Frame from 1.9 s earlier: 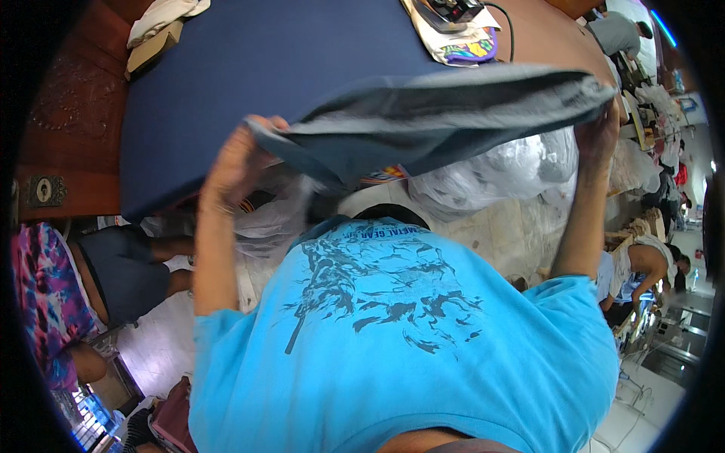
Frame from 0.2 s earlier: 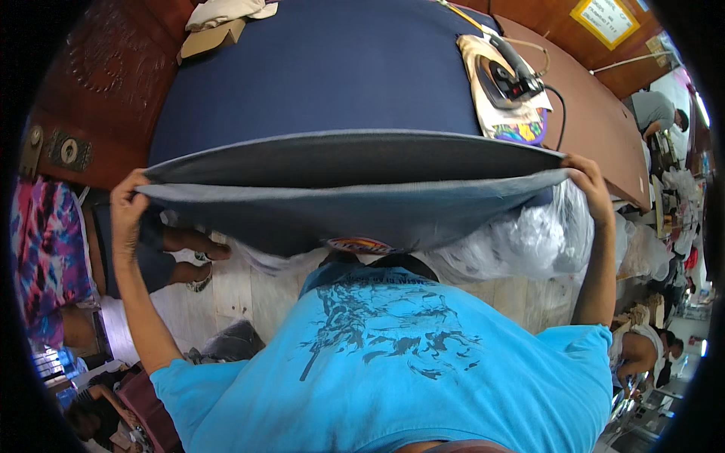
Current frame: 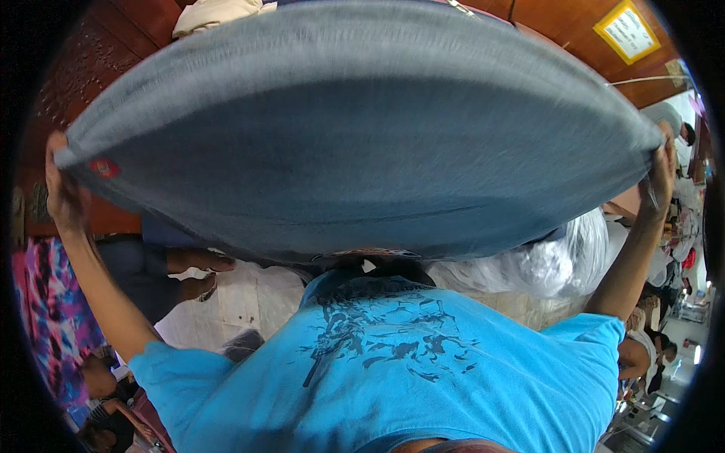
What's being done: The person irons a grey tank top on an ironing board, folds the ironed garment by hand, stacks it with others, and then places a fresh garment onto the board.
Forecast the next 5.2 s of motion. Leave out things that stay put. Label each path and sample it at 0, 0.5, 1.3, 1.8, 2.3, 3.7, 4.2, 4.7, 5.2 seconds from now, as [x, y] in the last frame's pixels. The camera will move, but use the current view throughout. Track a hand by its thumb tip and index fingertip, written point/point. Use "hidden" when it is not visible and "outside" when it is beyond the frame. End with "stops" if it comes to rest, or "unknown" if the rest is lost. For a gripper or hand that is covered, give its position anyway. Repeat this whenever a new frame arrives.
grey Dickies tank top: [357, 147] [359, 157] [357, 165] [352, 167] [351, 162] [355, 158] [361, 155] [358, 172] [354, 175]
left hand: [55, 167]/[68, 132] [252, 66]/[252, 60] [241, 186]/[234, 184] [226, 223]/[225, 220] [279, 186]/[261, 166] [251, 66]/[248, 64] [382, 106]/[389, 96] [272, 104]/[269, 82] [267, 227]/[256, 206]
right hand: [650, 145]/[645, 119] [465, 58]/[467, 52] [481, 162]/[488, 160] [478, 193]/[485, 198] [461, 185]/[470, 166] [406, 53]/[410, 55] [427, 39]/[434, 21] [429, 91]/[435, 68] [456, 204]/[463, 182]

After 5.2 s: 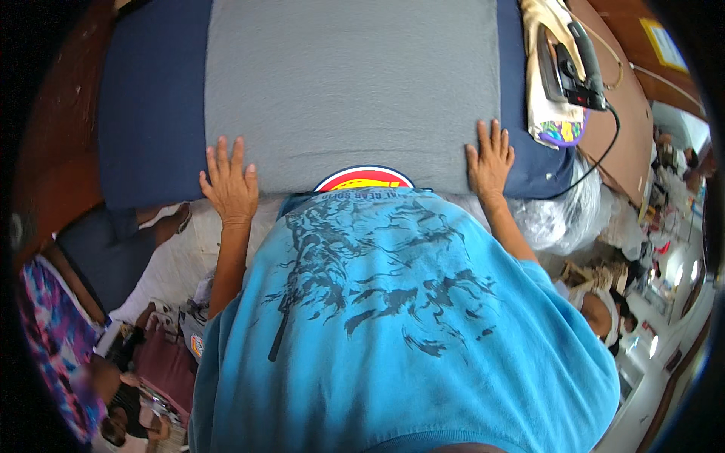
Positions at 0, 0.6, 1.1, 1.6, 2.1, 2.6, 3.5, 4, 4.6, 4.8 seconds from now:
grey Dickies tank top: [353, 96] [359, 88] [355, 80] [351, 72] [349, 75] [348, 70] [345, 83] [340, 81] [316, 65] [316, 65]
steam iron: [570, 68] [570, 68] [570, 68] [570, 68] [570, 68] [566, 65] outside outside outside outside
left hand: [250, 163]/[234, 139] [209, 191]/[218, 193] [238, 163]/[220, 142] [254, 38]/[239, 18] outside outside outside outside [209, 81]/[201, 76] [214, 155]/[196, 153]
right hand: [469, 144]/[480, 122] [495, 159]/[505, 165] [467, 144]/[487, 124] [449, 41]/[463, 22] [541, 18]/[563, 14] [573, 51]/[583, 57] outside outside outside outside

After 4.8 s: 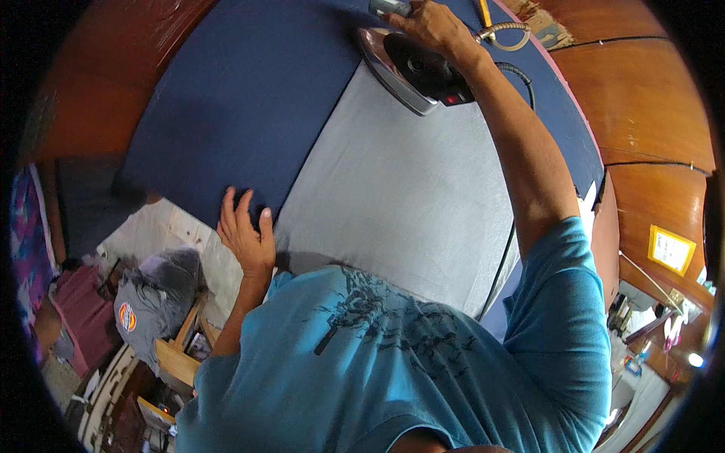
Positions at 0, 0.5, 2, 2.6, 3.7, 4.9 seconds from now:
grey Dickies tank top: [397, 187] [394, 227] [392, 229] [399, 210] [418, 219] [418, 219]
steam iron: [412, 63] [358, 179] [376, 151] [390, 133] [503, 152] [504, 154]
left hand: [267, 209]/[249, 193] [261, 241]/[265, 247] [245, 215]/[228, 202] [385, 38]/[376, 35] [399, 78]/[401, 50] [376, 64]/[384, 43]
right hand: [390, 23]/[409, 26] [335, 171]/[350, 131] [349, 126]/[375, 103] [372, 105]/[399, 92] [489, 113]/[502, 111] [492, 119]/[504, 107]

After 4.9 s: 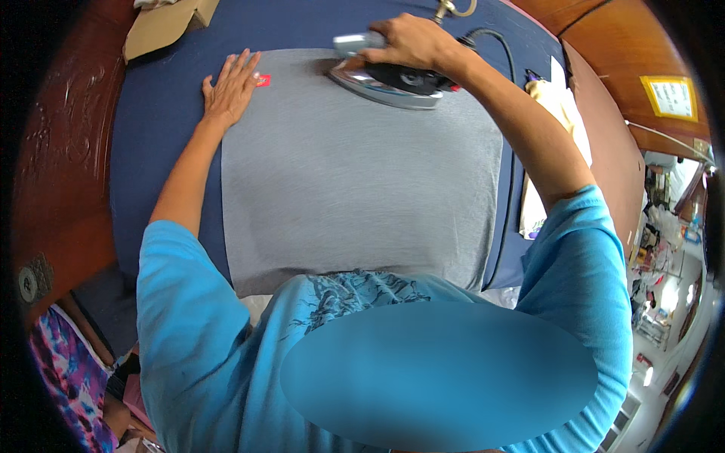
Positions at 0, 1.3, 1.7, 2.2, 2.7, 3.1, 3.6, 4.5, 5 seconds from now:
grey Dickies tank top: [360, 187] [349, 184] [347, 180] [328, 199] [365, 211] [363, 193] [357, 192] [356, 190] [350, 171]
steam iron: [391, 77] [284, 281] [268, 289] [364, 248] [479, 201] [480, 185] [478, 222] [463, 266] [466, 228]
left hand: [255, 77]/[253, 55] [238, 276]/[247, 270] [234, 270]/[248, 267] [281, 270]/[280, 258] [304, 295]/[305, 289] [469, 282]/[473, 268] [468, 287]/[474, 278] stops
right hand: [363, 53]/[379, 34] [271, 272]/[261, 242] [252, 291]/[247, 260] [353, 241]/[350, 208] [477, 173]/[481, 152] [471, 144]/[467, 121] [472, 200]/[457, 169] [466, 261]/[455, 237] [448, 195]/[459, 171]

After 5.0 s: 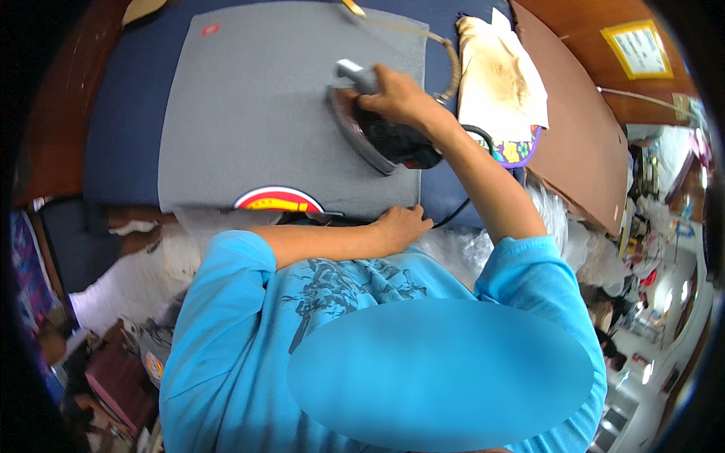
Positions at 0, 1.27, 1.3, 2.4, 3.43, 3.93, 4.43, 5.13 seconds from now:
grey Dickies tank top: [289, 113] [318, 119] [318, 119] [318, 119] [272, 83] [239, 120] [683, 150] [307, 71]
steam iron: [379, 127] [399, 57] [399, 51] [471, 18] [517, 86] stops
left hand: [412, 234]/[420, 225] [370, 11]/[382, 1] [365, 10]/outside [429, 52]/[432, 45] unknown
right hand: [360, 98]/[376, 81] [399, 25]/[419, 27] [395, 18]/[417, 22] outside [349, 138]/[343, 108] [621, 42]/[613, 23] [664, 178]/[675, 156] [405, 120]/[417, 125]

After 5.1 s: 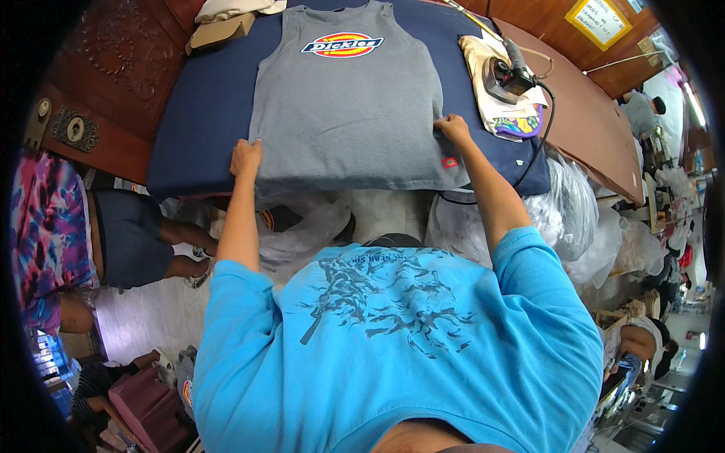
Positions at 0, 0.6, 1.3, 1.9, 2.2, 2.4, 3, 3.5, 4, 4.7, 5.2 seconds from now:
grey Dickies tank top: [349, 102] [360, 133] [360, 136] [362, 144] [359, 144] [359, 145] [357, 142] [364, 131] [362, 125] stops
steam iron: [507, 75] [507, 75] [507, 75] [507, 75] [507, 75] [507, 75] [507, 75] [507, 75] [503, 75] [423, 64] [412, 58]
left hand: [257, 139]/[247, 144] [246, 177]/[244, 183] [280, 151]/[277, 132] [306, 53]/[302, 45] [298, 45]/[290, 50] [296, 47]/[288, 50] [409, 70]/[415, 63] [411, 62]/[419, 53] [408, 55]/[422, 52] [413, 50]/[423, 49] [328, 32]/[332, 31]
right hand: [436, 120]/[446, 125] [480, 163]/[475, 174] [422, 159]/[427, 143] [410, 49]/[418, 45] [415, 46]/[422, 48] [411, 42]/[421, 46] [429, 86]/[441, 90] [437, 144]/[442, 125] [508, 75]/[524, 62] [425, 50]/[425, 38] [402, 35]/[419, 36]

